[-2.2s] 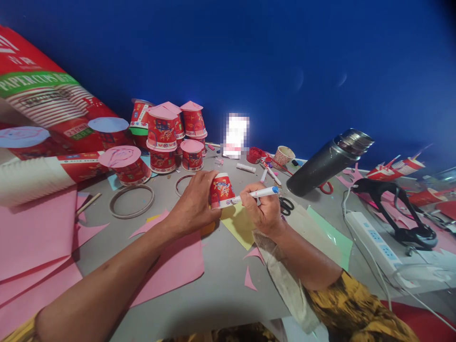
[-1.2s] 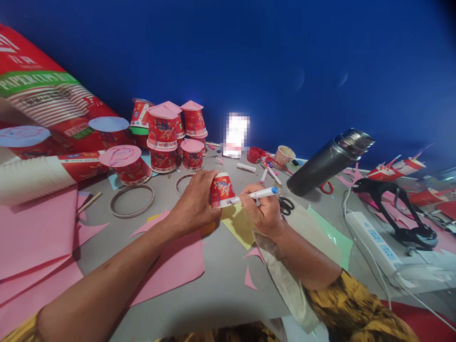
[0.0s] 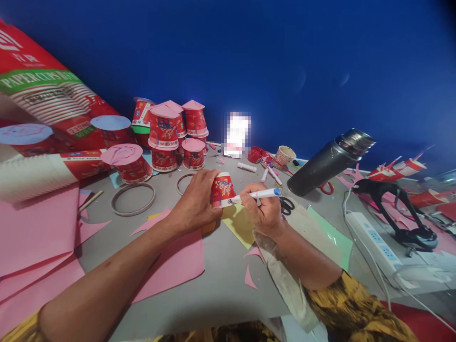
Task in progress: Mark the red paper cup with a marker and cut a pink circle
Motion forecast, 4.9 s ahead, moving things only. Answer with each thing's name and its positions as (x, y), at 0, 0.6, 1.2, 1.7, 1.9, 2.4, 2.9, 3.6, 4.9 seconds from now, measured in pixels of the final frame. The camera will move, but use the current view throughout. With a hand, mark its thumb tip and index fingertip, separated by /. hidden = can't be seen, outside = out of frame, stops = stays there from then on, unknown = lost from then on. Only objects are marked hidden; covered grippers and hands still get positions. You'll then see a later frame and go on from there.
red paper cup: (223, 190) (223, 190) (222, 189) (221, 182) (223, 181) (216, 175) (209, 171) (216, 175) (219, 181)
white marker with blue end: (259, 194) (259, 195) (263, 192) (262, 196) (265, 196) (261, 189) (244, 193) (238, 205) (238, 205)
left hand: (223, 203)/(225, 177) (223, 204)/(224, 176) (220, 201)/(223, 174) (215, 197)/(219, 167) (218, 196)/(217, 167) (220, 190)/(208, 161) (213, 177)/(196, 157) (219, 188)/(203, 160) (219, 195)/(217, 167)
right hand: (242, 194)/(240, 199) (242, 194)/(238, 200) (247, 189)/(241, 190) (242, 188)/(238, 182) (244, 186)/(239, 178) (244, 184)/(240, 174) (232, 197)/(227, 186) (279, 174)/(274, 169) (270, 176)/(270, 164)

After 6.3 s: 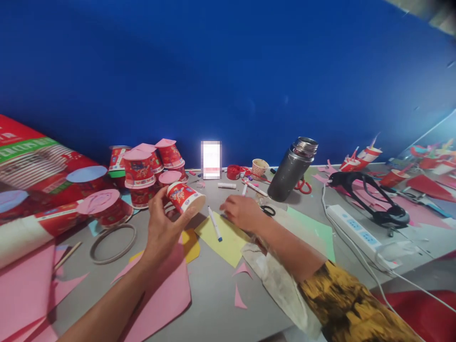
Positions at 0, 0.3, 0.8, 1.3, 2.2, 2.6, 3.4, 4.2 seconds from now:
red paper cup: (185, 199) (196, 203) (198, 203) (209, 213) (212, 212) (213, 216) (212, 217) (210, 219)
white marker with blue end: (214, 224) (213, 228) (244, 193) (225, 203) (224, 209) stops
left hand: (194, 206)/(173, 188) (199, 212)/(186, 193) (203, 219)/(190, 193) (212, 229)/(203, 198) (209, 232)/(204, 194) (211, 233)/(205, 194) (213, 236)/(208, 201) (214, 233)/(210, 199)
right hand: (227, 211)/(223, 210) (221, 222)/(218, 223) (236, 197)/(236, 198) (217, 233)/(216, 189) (216, 239)/(212, 193) (214, 240)/(209, 197) (212, 243)/(207, 197) (209, 244)/(205, 199)

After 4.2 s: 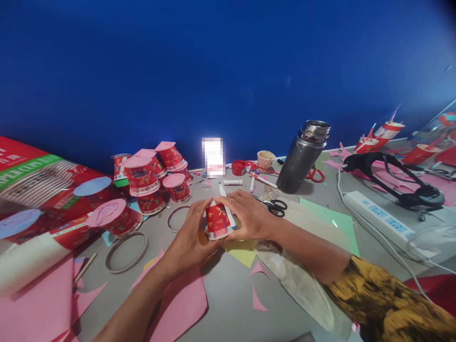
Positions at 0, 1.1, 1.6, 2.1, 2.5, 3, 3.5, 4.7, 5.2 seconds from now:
white marker with blue end: (229, 213) (248, 205) (247, 214) stops
right hand: (220, 245)/(211, 200) (243, 204)/(241, 207) (237, 213)/(235, 216) (235, 214)/(234, 217) (236, 213)/(235, 215) (236, 213)/(235, 215) (236, 212)/(234, 213) (236, 215)/(235, 220) (237, 214)/(236, 221)

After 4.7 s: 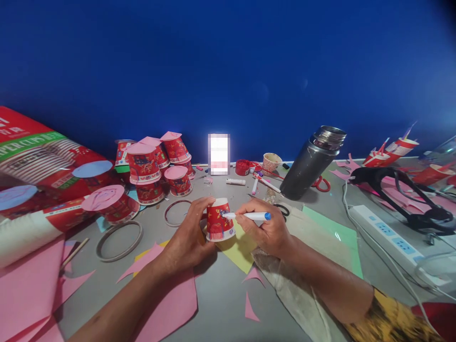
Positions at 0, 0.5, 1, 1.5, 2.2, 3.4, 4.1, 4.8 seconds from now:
white marker with blue end: (247, 216) (248, 216) (248, 216) (248, 212) (249, 211) (252, 208) stops
right hand: (238, 215)/(236, 220) (238, 214)/(237, 222) (238, 214)/(235, 220) (238, 212)/(235, 215) (239, 212)/(235, 214) (242, 206)/(240, 210) stops

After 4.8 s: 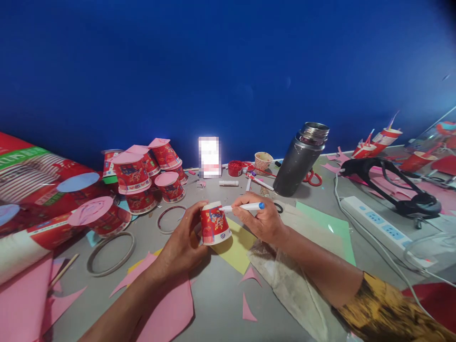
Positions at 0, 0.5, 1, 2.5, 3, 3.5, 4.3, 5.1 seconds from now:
right hand: (233, 207)/(232, 212) (234, 208)/(232, 212) (235, 207)/(233, 213) (233, 214)/(232, 221) (237, 209)/(235, 216) (236, 210)/(235, 217) (235, 212)/(234, 220) (233, 213)/(231, 217)

